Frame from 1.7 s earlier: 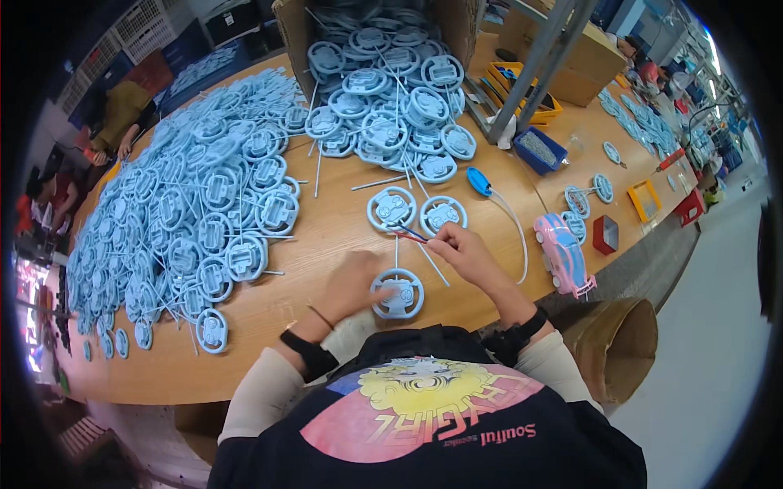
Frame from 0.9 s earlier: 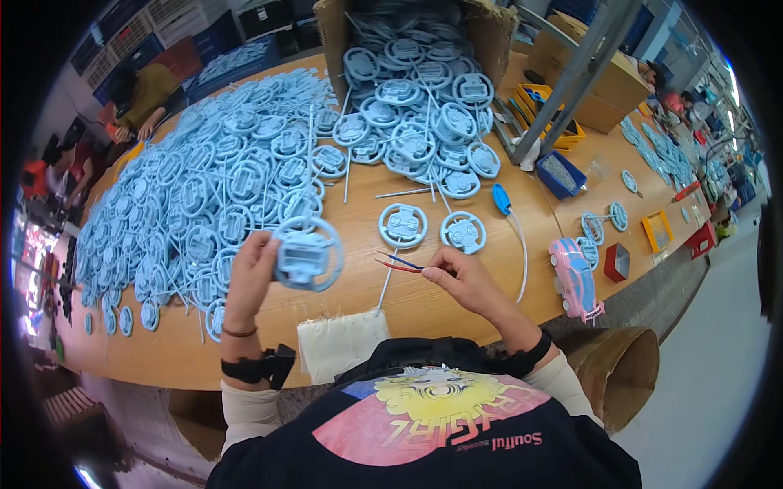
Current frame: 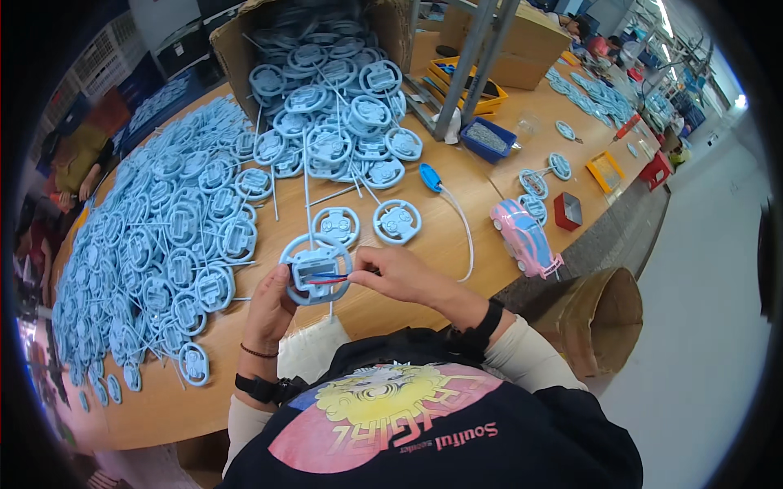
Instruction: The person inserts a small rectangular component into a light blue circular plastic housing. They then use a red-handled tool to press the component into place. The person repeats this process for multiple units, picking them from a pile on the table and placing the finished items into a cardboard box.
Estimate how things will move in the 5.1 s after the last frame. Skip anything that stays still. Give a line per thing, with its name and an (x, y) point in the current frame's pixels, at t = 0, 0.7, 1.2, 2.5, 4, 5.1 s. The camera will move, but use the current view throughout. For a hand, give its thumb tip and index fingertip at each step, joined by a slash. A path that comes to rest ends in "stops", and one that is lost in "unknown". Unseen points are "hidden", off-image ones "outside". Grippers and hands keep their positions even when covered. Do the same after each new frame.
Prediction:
red and blue test leads: (335, 279) (336, 281) (359, 261) (359, 260) (353, 227) (363, 243)
light blue toy steering wheel: (316, 269) (323, 273) (218, 194) hidden hidden hidden
light blue toy steering wheel: (335, 227) (335, 227) (335, 227) (342, 252) hidden hidden
light blue toy steering wheel: (396, 221) (396, 221) (396, 221) (396, 221) (347, 231) (342, 233)
left hand: (283, 267)/(304, 262) (294, 266)/(311, 261) (214, 220)/(230, 207) (315, 245)/(325, 245) (317, 254)/(334, 244) (314, 232)/(326, 229)
right hand: (353, 280)/(363, 275) (353, 283)/(363, 279) (376, 265)/(386, 264) (374, 262)/(384, 261) (355, 241)/(358, 241) (376, 246)/(383, 241)

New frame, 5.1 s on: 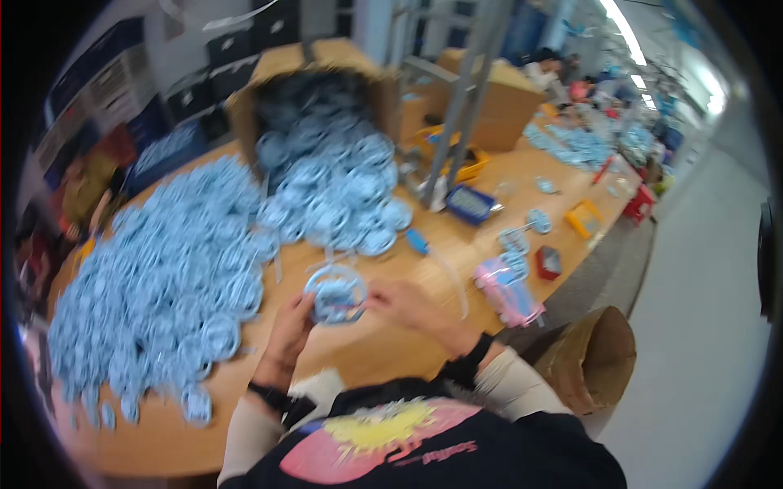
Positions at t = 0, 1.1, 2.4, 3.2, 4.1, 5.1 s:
red and blue test leads: (355, 303) (353, 331) (362, 340) (356, 334) (368, 340) (362, 333)
light blue toy steering wheel: (335, 295) (281, 311) hidden hidden hidden hidden
light blue toy steering wheel: (268, 212) (268, 212) (268, 212) (268, 212) (301, 271) (308, 348)
left hand: (311, 293)/(322, 291) (263, 303)/(268, 299) (261, 263)/(254, 243) (258, 235)/(251, 221) (337, 267)/(322, 254) (293, 210)/(281, 208)
right hand: (366, 305)/(372, 301) (361, 331)/(366, 327) (388, 341)/(392, 342) (384, 340)/(391, 342) (386, 334)/(390, 340) (375, 193)/(377, 198)

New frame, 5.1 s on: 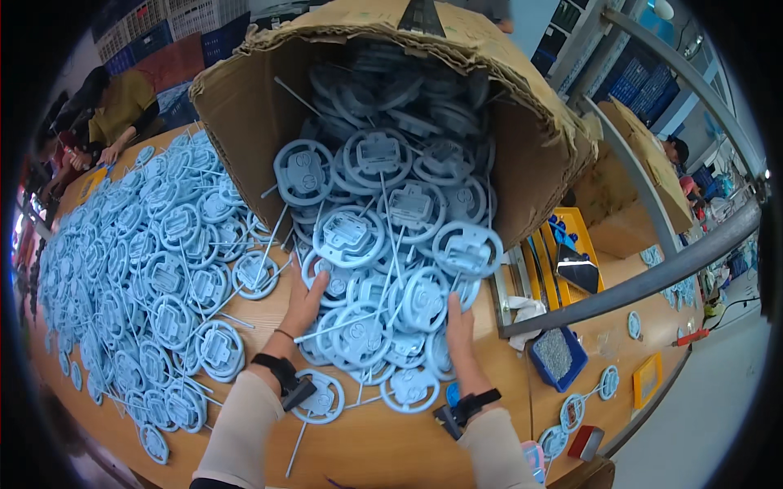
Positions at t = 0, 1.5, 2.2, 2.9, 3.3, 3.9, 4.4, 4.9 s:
red and blue test leads: (335, 483) (335, 483) (335, 483) (335, 483) outside (351, 485) outside outside
light blue toy steering wheel: (317, 397) (317, 397) (317, 397) (317, 397) (317, 397) (292, 441) (238, 425) (313, 463)
large open cardboard box: (391, 128) (395, 122) (394, 140) (392, 177) stops
left hand: (324, 270)/(313, 249) (272, 210)/(263, 188) (275, 212)/(272, 219) (222, 386)/(219, 367) (258, 458)/(254, 445) (269, 449)/(276, 444) (219, 451)/(219, 439) (273, 481)/(285, 472)
right hand: (454, 290)/(453, 285) (499, 259)/(508, 248) (497, 260)/(499, 253) (469, 397)/(480, 373) outside/(387, 486) (373, 478)/(370, 471) outside outside

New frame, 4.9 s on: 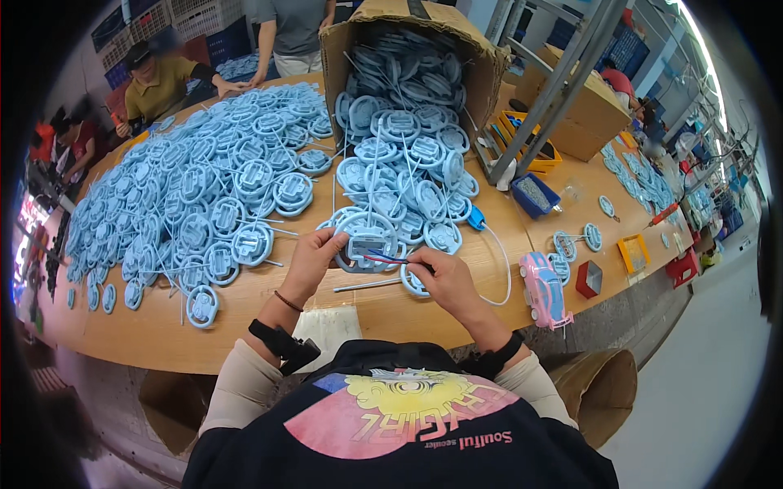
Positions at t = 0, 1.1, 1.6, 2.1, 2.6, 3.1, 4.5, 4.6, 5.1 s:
red and blue test leads: (391, 259) (389, 257) (382, 277) (387, 291) (396, 286) (396, 233) (358, 265) stops
light blue toy steering wheel: (369, 248) (371, 246) (362, 267) (319, 262) hidden hidden hidden hidden hidden
light blue toy steering wheel: (417, 279) (417, 279) (417, 279) (417, 279) (427, 270) (370, 260) (342, 255) stops
left hand: (344, 234)/(352, 237) (346, 236)/(355, 234) (344, 251)/(361, 253) (304, 241)/(317, 246) (293, 219)/(299, 222) (346, 255)/(359, 252) (318, 242)/(342, 242) (316, 242)/(340, 242) (324, 241)/(342, 245)
right hand: (412, 267)/(414, 262) (406, 266)/(408, 262) (399, 287)/(400, 282) (401, 299)/(403, 290) (413, 296)/(420, 285) (399, 250)/(404, 248) (374, 272)/(382, 272) stops

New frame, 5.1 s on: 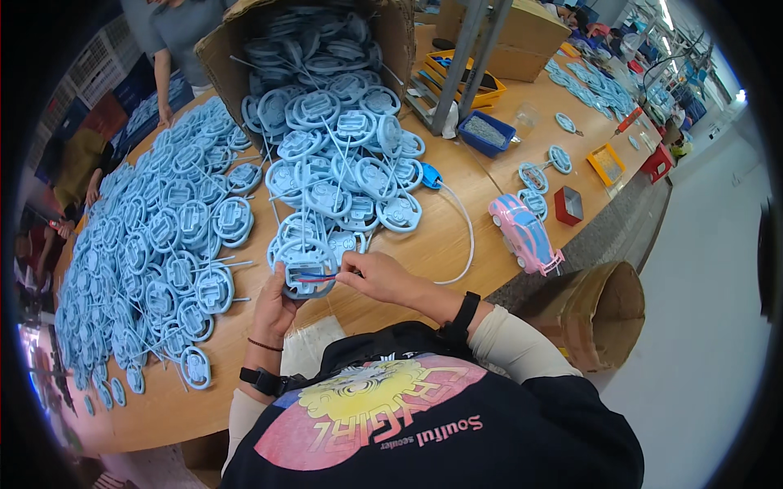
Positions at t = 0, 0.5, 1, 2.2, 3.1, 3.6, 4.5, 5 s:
red and blue test leads: (322, 278) (334, 275) (339, 270) (331, 273) (327, 262) (326, 275) (353, 257) (356, 237)
light blue toy steering wheel: (302, 231) (302, 231) (298, 269) (299, 270) (310, 253) (304, 270) hidden hidden
light blue toy steering wheel: (328, 198) (328, 198) (328, 198) (328, 198) (328, 198) (328, 198) (330, 200) (284, 253)
left hand: (277, 265)/(297, 259) (281, 235)/(271, 218) (296, 257)/(294, 262) (276, 269)/(284, 258) (281, 255)/(289, 247) (276, 265)/(299, 256) (312, 191)/(311, 198) (296, 261)/(322, 262)
right hand: (340, 279)/(348, 275) (352, 276)/(361, 273) (357, 272)/(366, 270) (347, 274)/(354, 268) (348, 264)/(357, 259) (345, 275)/(353, 271) (371, 260)/(378, 258) (357, 252)/(356, 243)

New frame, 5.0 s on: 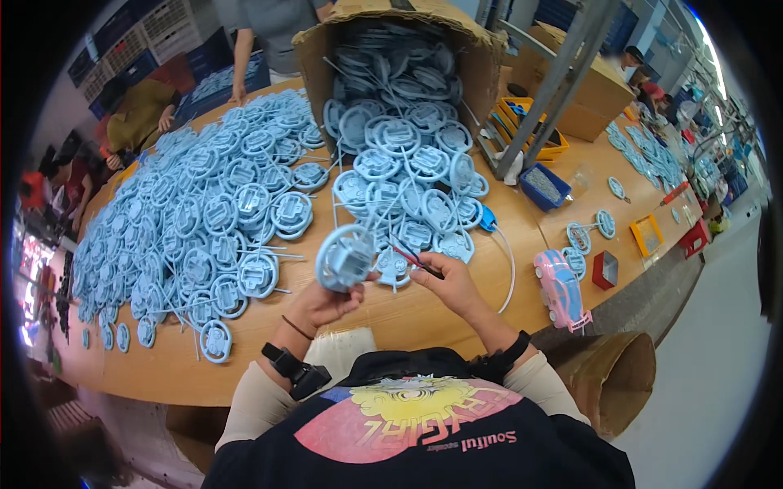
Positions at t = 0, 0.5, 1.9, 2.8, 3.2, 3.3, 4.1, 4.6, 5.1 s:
red and blue test leads: (414, 259) (397, 243) (373, 295) (396, 289) (404, 285) (389, 279) (377, 284) (408, 274) (420, 281)
light blue toy steering wheel: (345, 258) (377, 269) (363, 288) hidden hidden hidden hidden hidden hidden
light blue toy steering wheel: (339, 257) (339, 257) (339, 257) (336, 261) (353, 287) (362, 305) (281, 262) (381, 260) (399, 266)
left hand: (352, 268)/(375, 274) (346, 254)/(365, 259) (333, 278)/(352, 271) (352, 268)/(330, 249) (363, 293)/(339, 273) (370, 313)/(349, 282) (261, 271)/(271, 262) (351, 263)/(357, 251) (366, 269)/(375, 259)
right hand: (412, 274)/(412, 265) (407, 258)/(411, 259) (390, 302)/(398, 296) (414, 295)/(421, 296) (408, 293)/(411, 294) (394, 293)/(397, 297) (397, 290)/(398, 286) (434, 277)/(437, 274) (439, 283)/(440, 280)

